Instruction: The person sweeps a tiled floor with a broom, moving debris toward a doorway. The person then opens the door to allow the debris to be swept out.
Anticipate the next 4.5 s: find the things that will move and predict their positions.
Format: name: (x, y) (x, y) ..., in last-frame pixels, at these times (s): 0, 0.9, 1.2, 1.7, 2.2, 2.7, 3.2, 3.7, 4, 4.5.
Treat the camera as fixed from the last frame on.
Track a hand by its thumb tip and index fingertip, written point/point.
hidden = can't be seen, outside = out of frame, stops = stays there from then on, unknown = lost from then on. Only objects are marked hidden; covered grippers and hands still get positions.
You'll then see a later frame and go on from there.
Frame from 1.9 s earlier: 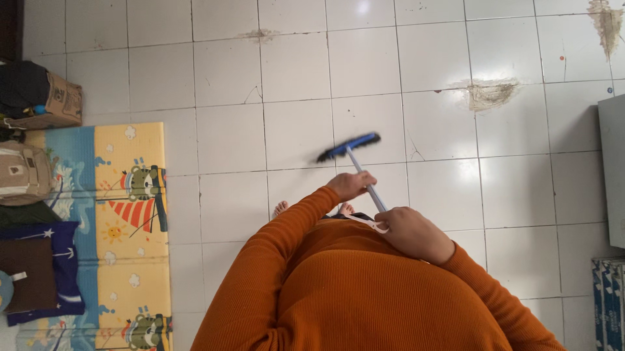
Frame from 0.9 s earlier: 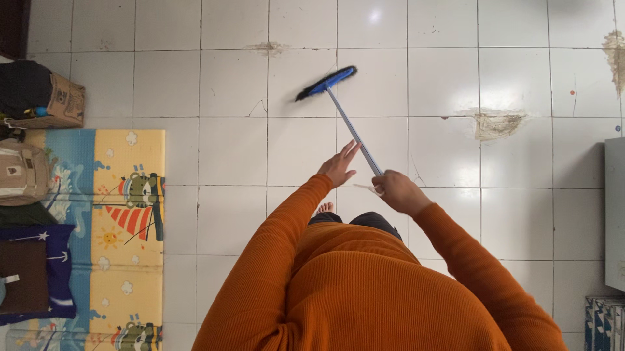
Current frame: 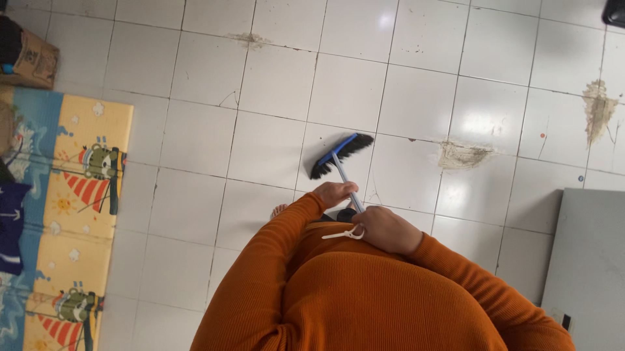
blue broom with black bristles and silver handle: (341, 170) (370, 136) (358, 121) (338, 60) (455, 87) (443, 67) (391, 19) (431, 32) (402, 9) outside
left hand: (352, 192)/(355, 188) (387, 168)/(391, 163) (373, 151)/(374, 149) (360, 109)/(359, 95) (462, 119)/(466, 110) (446, 98)/(449, 97) (415, 66)/(413, 51) (443, 67)/(450, 58) (413, 41)/(416, 32) outside
right hand: (358, 228)/(363, 234) (415, 197)/(415, 199) (401, 171)/(396, 173) (386, 126)/(389, 128) (512, 111)/(503, 112) (506, 97)/(502, 101) (463, 57)/(462, 60) (510, 43)/(495, 51) (465, 22)/(454, 24) outside

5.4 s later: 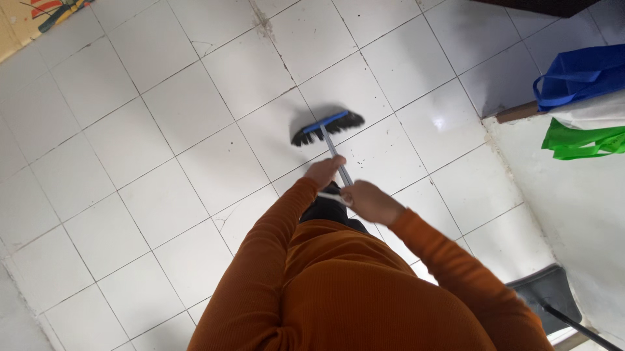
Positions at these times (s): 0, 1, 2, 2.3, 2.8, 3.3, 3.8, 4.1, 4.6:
blue broom with black bristles and silver handle: (330, 144) (399, 137) (440, 84) (493, 127) (441, 60) (461, 11) (503, 19) outside outside
left hand: (334, 169)/(341, 164) (407, 163)/(413, 163) (462, 138)/(464, 128) (497, 157)/(500, 150) (441, 96)/(448, 90) (475, 60)/(483, 54) (505, 55)/(512, 53) (453, 38)/(457, 32) (511, 18)/(515, 7)
right hand: (342, 197)/(351, 207) (416, 170)/(414, 174) (519, 159)/(518, 161) (570, 168)/(563, 168) (504, 103)/(503, 105) (566, 58)/(561, 60) (579, 22)/(582, 31) (530, 19)/(518, 23) outside

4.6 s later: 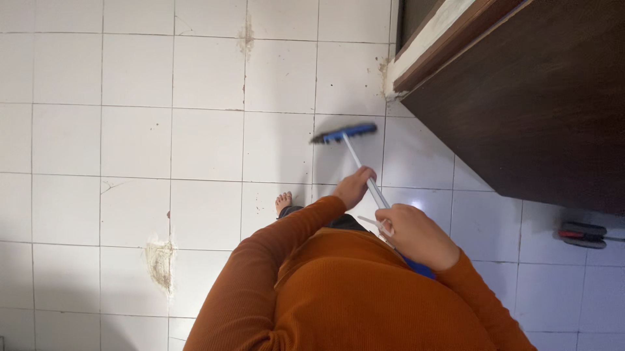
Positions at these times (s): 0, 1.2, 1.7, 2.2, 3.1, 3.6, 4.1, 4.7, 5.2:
blue broom with black bristles and silver handle: (353, 155) (354, 56) (342, 55) outside (351, 42) outside (328, 89) (277, 51) outside
left hand: (366, 186)/(371, 180) (363, 110)/(371, 102) (350, 95)/(358, 94) (372, 60)/(380, 28) (354, 81)/(359, 72) (369, 66)/(367, 38) (343, 118)/(343, 110) (296, 86)/(296, 78) (289, 82)/(294, 63)
right hand: (384, 222)/(383, 224) (378, 133)/(381, 139) (358, 103)/(363, 105) (395, 50)/(398, 53) (379, 70)/(381, 77) (391, 64)/(393, 67) (364, 101)/(371, 106) (284, 97)/(289, 103) (282, 91)/(290, 95)

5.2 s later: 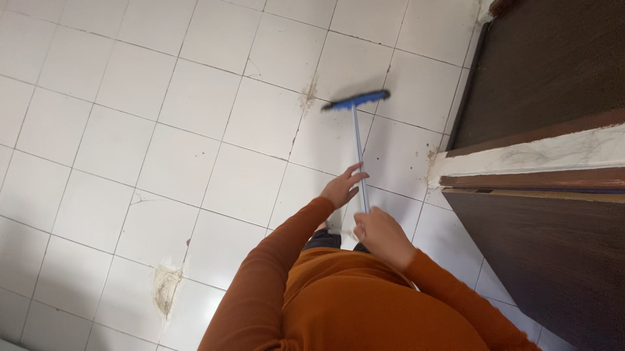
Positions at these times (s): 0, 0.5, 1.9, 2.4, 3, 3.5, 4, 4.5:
blue broom with black bristles and silver handle: (357, 137) (323, 188) (338, 134) (314, 76) (261, 117) (263, 114) (229, 106) (227, 142)
left hand: (355, 191)/(365, 177) (320, 222)/(334, 209) (344, 170)/(347, 164) (313, 121)/(324, 115) (276, 161)/(284, 155) (267, 152)/(277, 148) (256, 158)/(266, 148) (241, 180)/(247, 177)
right hand: (358, 228)/(364, 232) (329, 246)/(334, 250) (341, 173)/(346, 179) (301, 134)/(302, 139) (242, 166)/(246, 173) (231, 169)/(236, 172) (211, 181)/(216, 184) (198, 206)/(204, 208)

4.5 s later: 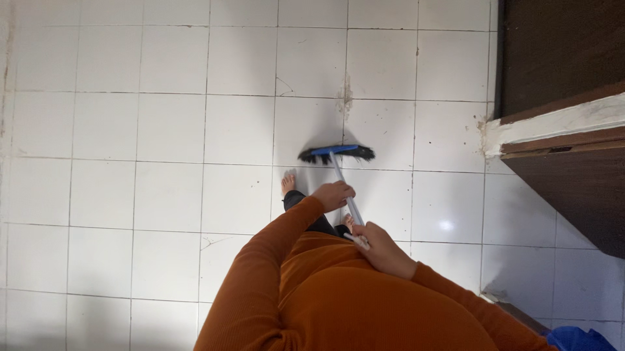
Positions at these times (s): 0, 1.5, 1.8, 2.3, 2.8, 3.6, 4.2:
blue broom with black bristles and silver handle: (338, 170) (292, 108) (295, 86) (269, 134) (276, 109) (265, 156) (259, 104)
left hand: (347, 202)/(351, 197) (295, 146)/(302, 146) (292, 129)/(304, 122) (282, 168)/(288, 162) (281, 146)/(286, 139) (273, 186)/(276, 179) (269, 148)/(277, 130)
right hand: (354, 242)/(357, 242) (271, 163)/(275, 170) (265, 142)/(268, 144) (254, 178)/(261, 179) (236, 161)/(244, 165) (238, 212)/(247, 212) (256, 161)/(257, 159)

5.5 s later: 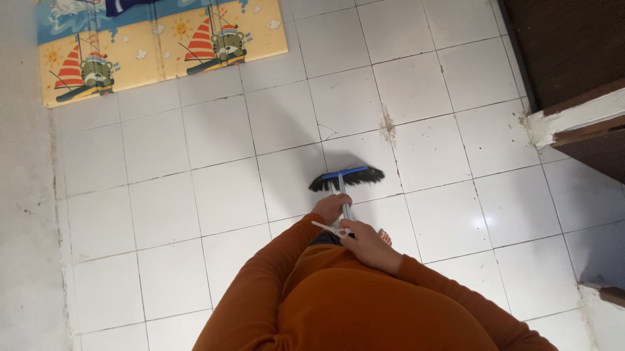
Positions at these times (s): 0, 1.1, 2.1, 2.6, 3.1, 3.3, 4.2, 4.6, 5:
blue broom with black bristles and silver handle: (342, 186) (334, 207) (335, 195) (311, 231) (284, 185) (278, 172) (265, 159) (254, 176) (254, 181)
left hand: (341, 207)/(348, 205) (344, 231)/(349, 228) (341, 222)/(347, 214) (317, 253)/(324, 248) (293, 205)/(298, 202) (284, 194)/(289, 188) (279, 187)/(286, 180) (267, 206)/(271, 194) (266, 204)/(272, 196)
right hand: (341, 237)/(344, 236) (343, 258)/(348, 260) (344, 270)/(345, 264) (312, 300)/(316, 296) (269, 237)/(274, 234) (260, 212)/(260, 210) (235, 211)/(246, 215) (226, 218)/(234, 218) (223, 211)/(235, 213)

